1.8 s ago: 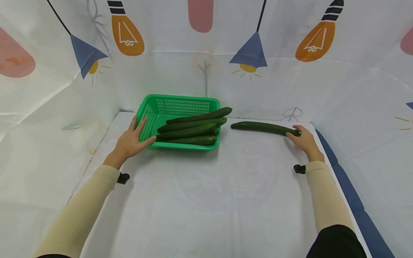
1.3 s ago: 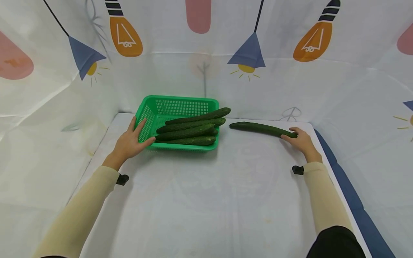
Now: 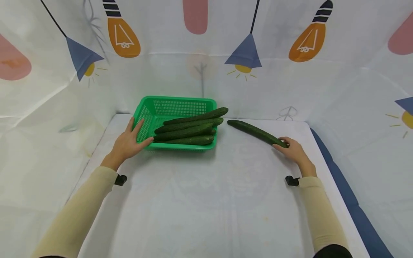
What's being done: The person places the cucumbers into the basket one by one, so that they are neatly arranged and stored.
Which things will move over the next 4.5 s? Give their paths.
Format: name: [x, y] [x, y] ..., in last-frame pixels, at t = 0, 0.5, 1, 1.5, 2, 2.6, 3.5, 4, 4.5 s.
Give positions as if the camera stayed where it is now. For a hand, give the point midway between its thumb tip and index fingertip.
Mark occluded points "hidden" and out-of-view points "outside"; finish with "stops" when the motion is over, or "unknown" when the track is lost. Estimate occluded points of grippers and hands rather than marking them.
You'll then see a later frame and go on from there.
long dark green cucumber: [258, 133] [254, 131] [255, 132] [255, 131] [254, 132] [254, 132] [258, 128] [259, 125] [257, 119]
right hand: [279, 142] [272, 138] [273, 137] [272, 138] [272, 140] [272, 140] [275, 137] [277, 133] [276, 128]

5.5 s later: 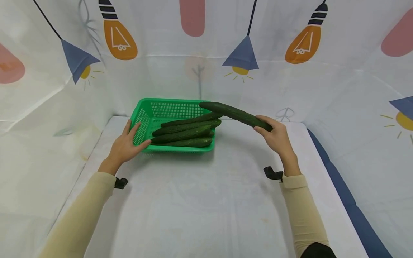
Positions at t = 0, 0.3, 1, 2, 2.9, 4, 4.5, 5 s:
long dark green cucumber: [237, 114] [227, 115] [209, 116] [194, 116] [182, 126] stops
right hand: [257, 122] [248, 121] [231, 116] [213, 115] [196, 123] [191, 121] stops

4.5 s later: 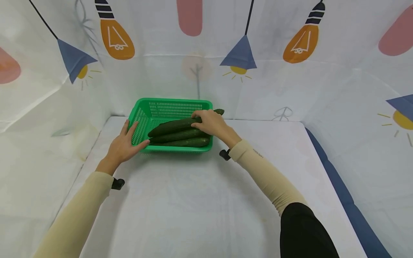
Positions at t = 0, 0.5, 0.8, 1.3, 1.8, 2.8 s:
right hand: [190, 122] [191, 122] [191, 122] [191, 122] [194, 121] [211, 120]

